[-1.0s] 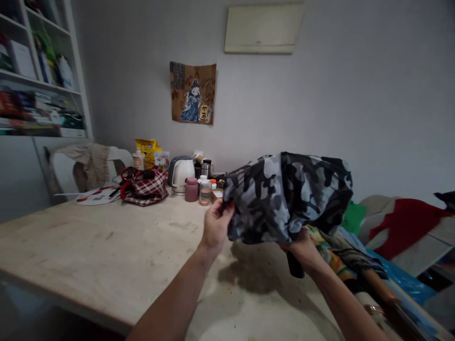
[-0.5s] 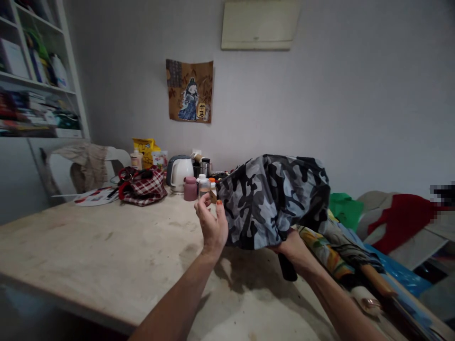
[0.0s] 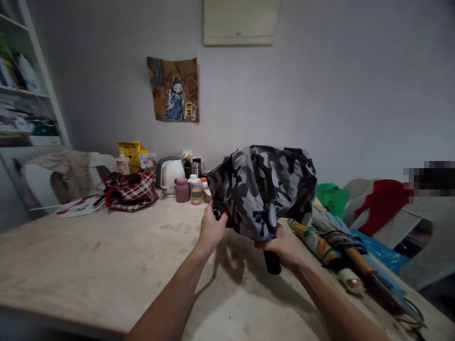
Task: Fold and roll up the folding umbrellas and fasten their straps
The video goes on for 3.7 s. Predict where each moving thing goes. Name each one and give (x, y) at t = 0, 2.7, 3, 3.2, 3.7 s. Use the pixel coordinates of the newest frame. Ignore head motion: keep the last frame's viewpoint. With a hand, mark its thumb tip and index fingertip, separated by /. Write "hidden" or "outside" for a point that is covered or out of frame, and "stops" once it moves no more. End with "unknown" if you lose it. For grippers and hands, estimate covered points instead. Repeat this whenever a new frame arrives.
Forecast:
grey camouflage folding umbrella: (261, 195) (245, 219) (238, 222) (237, 222) (244, 216)
left hand: (228, 210)/(222, 201) (192, 202)/(215, 193) (191, 194)/(204, 195) (181, 197)/(199, 194) (206, 196)/(202, 198)

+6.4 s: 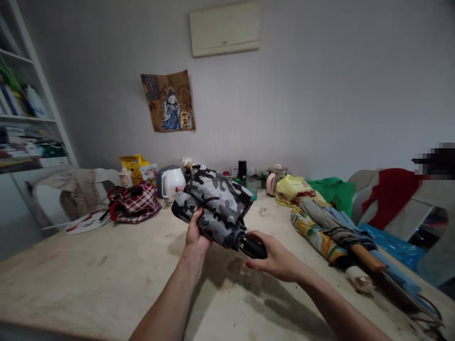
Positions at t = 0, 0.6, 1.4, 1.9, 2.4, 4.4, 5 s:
grey camouflage folding umbrella: (213, 208) (214, 208) (218, 213) (229, 214) (241, 212) (256, 219) (248, 221)
left hand: (205, 209)/(206, 204) (200, 207)/(204, 204) (207, 210)/(209, 207) (236, 216)/(227, 212) (219, 208)/(204, 204) (217, 215)/(217, 215) (211, 212)/(211, 204)
right hand: (247, 264)/(244, 243) (242, 261)/(246, 251) (236, 267)/(241, 265) (239, 265)/(247, 230) (252, 248)/(260, 248) (271, 254)/(276, 252) unknown

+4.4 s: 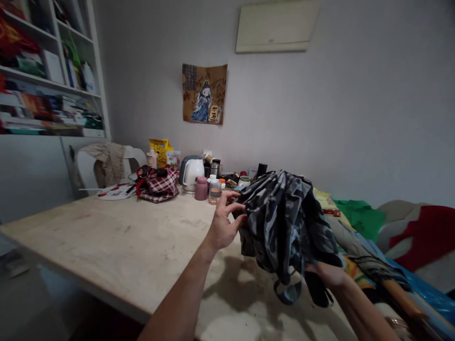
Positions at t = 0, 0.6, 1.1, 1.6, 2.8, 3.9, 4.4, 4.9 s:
grey camouflage folding umbrella: (286, 225) (283, 226) (277, 229) (270, 229) (273, 228) (272, 230) (280, 226) (274, 230)
left hand: (249, 212)/(247, 212) (244, 208)/(245, 200) (242, 210)/(241, 210) (228, 200)/(233, 202) (228, 207)/(234, 204) (236, 216)/(228, 219) (244, 209)/(237, 202) (249, 218)/(245, 215)

